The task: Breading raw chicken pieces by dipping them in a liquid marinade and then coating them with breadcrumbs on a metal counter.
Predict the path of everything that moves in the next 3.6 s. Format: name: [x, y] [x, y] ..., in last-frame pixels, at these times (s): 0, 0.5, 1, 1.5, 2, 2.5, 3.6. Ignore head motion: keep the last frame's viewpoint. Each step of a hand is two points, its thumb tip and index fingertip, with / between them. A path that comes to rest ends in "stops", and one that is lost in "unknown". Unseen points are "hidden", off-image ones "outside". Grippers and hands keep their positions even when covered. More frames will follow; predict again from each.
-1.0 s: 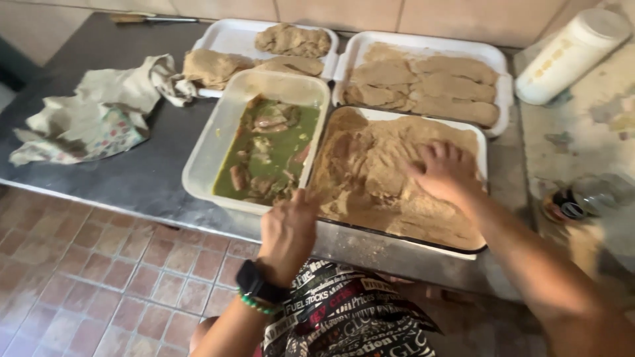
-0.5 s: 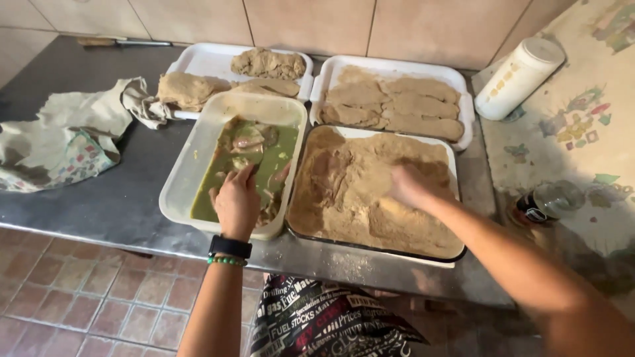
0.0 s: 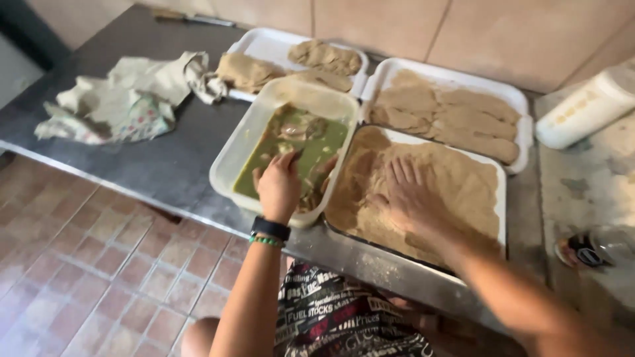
breaded chicken cutlet: [402, 203] [402, 203] [402, 203] [402, 203] [411, 199] [425, 184] [407, 193]
metal fork: [294, 159] [297, 153] [301, 147] [303, 151] [296, 161] [300, 160] [280, 170]
raw marinated chicken piece: [325, 168] [325, 168] [332, 155] [323, 144] [320, 148] [323, 151] [305, 162]
left hand: [295, 163]/[298, 157] [288, 169]/[288, 173] [302, 151]/[301, 155] [295, 169]/[291, 163] [294, 175]/[289, 169] [296, 175]/[290, 169] [272, 183]/[270, 178]
right hand: [383, 192]/[396, 159] [392, 184]/[405, 161] [391, 185]/[405, 162] [382, 190]/[397, 165] [407, 177]/[420, 161] [433, 168]/[449, 160] [411, 178]/[424, 160]

